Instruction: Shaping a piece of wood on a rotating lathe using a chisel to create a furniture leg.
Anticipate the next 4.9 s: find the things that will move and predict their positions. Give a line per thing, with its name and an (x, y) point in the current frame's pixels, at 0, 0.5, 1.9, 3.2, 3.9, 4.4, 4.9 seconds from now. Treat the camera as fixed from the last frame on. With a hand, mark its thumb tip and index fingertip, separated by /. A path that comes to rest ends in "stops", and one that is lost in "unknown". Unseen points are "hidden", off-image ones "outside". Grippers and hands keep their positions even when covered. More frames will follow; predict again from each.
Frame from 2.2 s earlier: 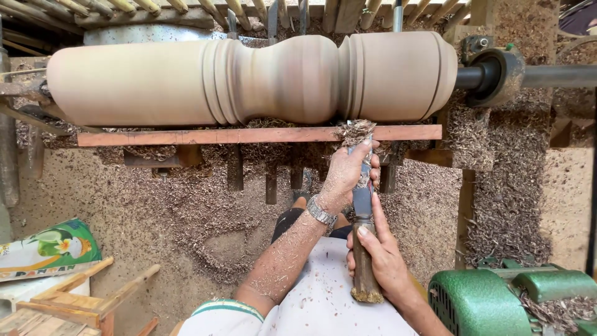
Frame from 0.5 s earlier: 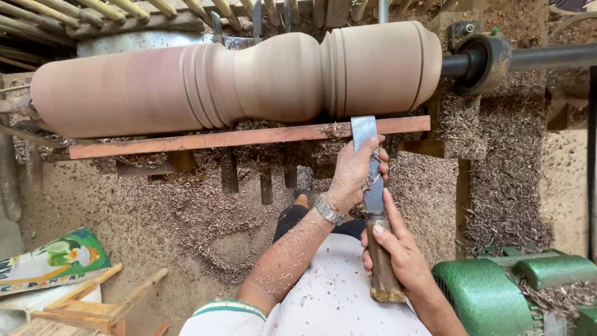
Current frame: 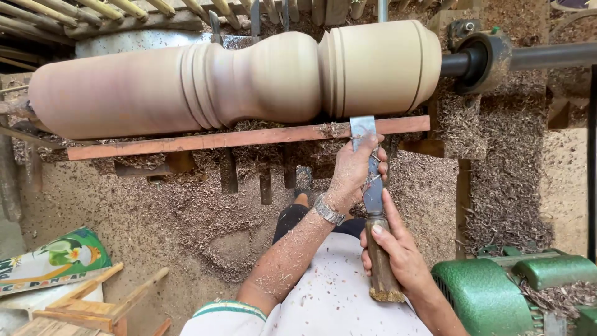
wide flat chisel with wooden handle: (375, 209) (371, 208) (360, 211) (396, 210) (395, 210) (393, 210) (388, 210)
left hand: (374, 136)/(381, 139) (374, 138)/(379, 138) (361, 139)/(367, 141) (393, 136)/(402, 139) (395, 137)/(403, 141) (393, 138)/(401, 141) (389, 138)/(397, 140)
right hand: (376, 228)/(387, 191) (373, 228)/(384, 192) (359, 229)/(372, 192) (402, 231)/(408, 193) (400, 231)/(407, 193) (397, 232)/(405, 194) (393, 232)/(400, 194)

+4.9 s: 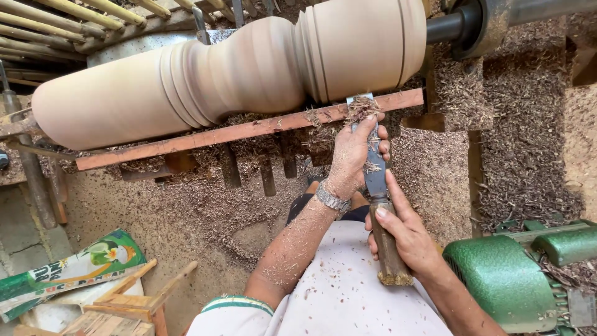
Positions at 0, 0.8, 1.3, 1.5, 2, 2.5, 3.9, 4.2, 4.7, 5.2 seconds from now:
wide flat chisel with wooden handle: (377, 190) (369, 191) (362, 201) (392, 193) (406, 184) (400, 183) (382, 195) (403, 185) stops
left hand: (371, 117)/(381, 118) (364, 117)/(374, 118) (314, 110)/(350, 123) (384, 117)/(394, 118) (399, 109)/(407, 111) (395, 109)/(402, 113) (355, 106)/(376, 115) (397, 111)/(404, 112) stops
right hand: (380, 212)/(389, 173) (372, 212)/(382, 173) (368, 231)/(373, 184) (394, 218)/(400, 176) (412, 207)/(417, 168) (407, 207)/(413, 168) (387, 225)/(394, 180) (410, 209)/(414, 170) stops

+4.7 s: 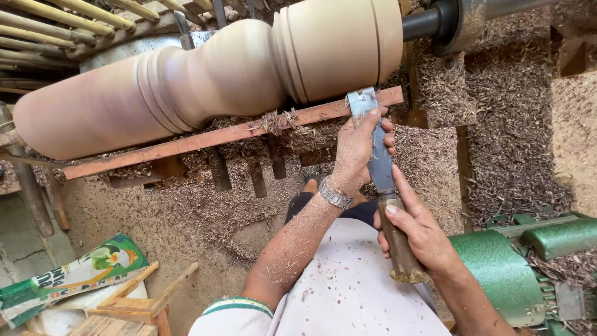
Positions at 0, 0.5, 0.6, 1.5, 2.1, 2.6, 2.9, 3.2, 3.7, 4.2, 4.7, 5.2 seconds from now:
wide flat chisel with wooden handle: (384, 186) (381, 186) (378, 186) (361, 190) (348, 193) (340, 194) (333, 194) (332, 195) (335, 200) (416, 173) (480, 226) (425, 315)
left hand: (375, 110)/(384, 111) (372, 111)/(380, 114) (370, 111)/(378, 113) (353, 115)/(363, 116) (341, 118)/(350, 120) (332, 120)/(342, 121) (326, 120)/(336, 121) (325, 122)/(335, 123) (326, 126)/(335, 126) (364, 186)/(353, 172) (393, 168)/(383, 137) (313, 215)/(296, 198)
right hand: (390, 209)/(396, 169) (386, 210)/(393, 170) (384, 211)/(390, 170) (365, 212)/(375, 173) (350, 214)/(361, 175) (341, 215)/(353, 176) (335, 216)/(347, 177) (331, 216)/(344, 176) (335, 221)/(345, 179) (417, 232)/(431, 189) (454, 269)/(490, 223) (382, 332)/(402, 315)

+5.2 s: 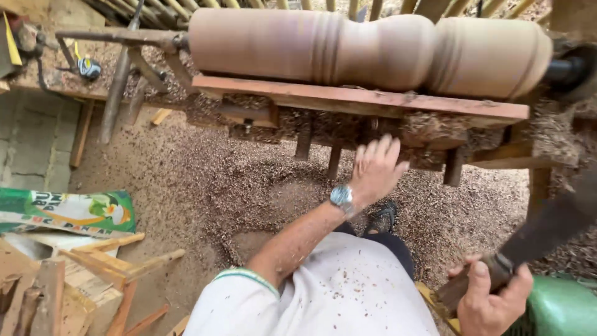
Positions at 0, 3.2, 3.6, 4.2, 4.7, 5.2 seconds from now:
wide flat chisel with wooden handle: (527, 245) (224, 208) (261, 203) (434, 211) (591, 66) outside
metal try square: hidden hidden (221, 210) (326, 166) (469, 29) outside
left hand: (405, 169)/(393, 152) outside (211, 216)/(217, 201) (278, 143)/(271, 120) (407, 19)/outside outside
right hand: (473, 262)/(495, 251) (228, 243)/(225, 241) (242, 203)/(245, 193) (407, 201)/(409, 196) (562, 54)/(581, 42) outside

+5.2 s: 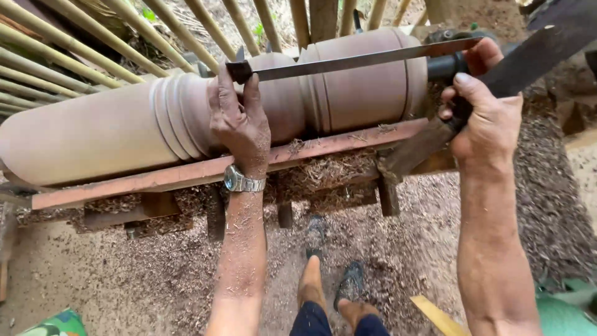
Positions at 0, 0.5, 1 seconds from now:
wide flat chisel with wooden handle: (485, 93) (470, 75) (475, 106)
metal try square: (354, 62) (344, 56) hidden
left hand: (250, 79)/(223, 59) (251, 74)/(211, 57) (255, 93)/(222, 76)
right hand: (460, 78)/(483, 44) (450, 74)/(460, 38) (493, 94)/(493, 86)

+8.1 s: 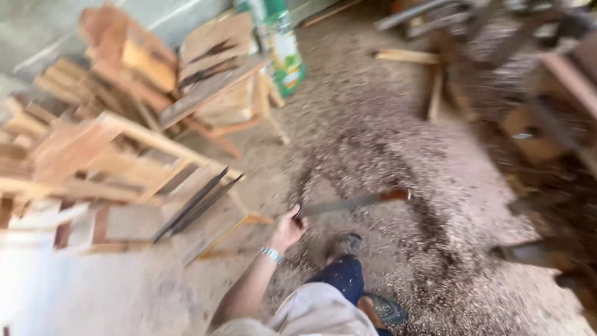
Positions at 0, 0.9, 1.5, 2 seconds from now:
metal try square: (350, 203) (221, 121) (269, 126) hidden
left hand: (295, 208)/(296, 211) (230, 151)/(236, 148) (474, 307)/(497, 313) outside

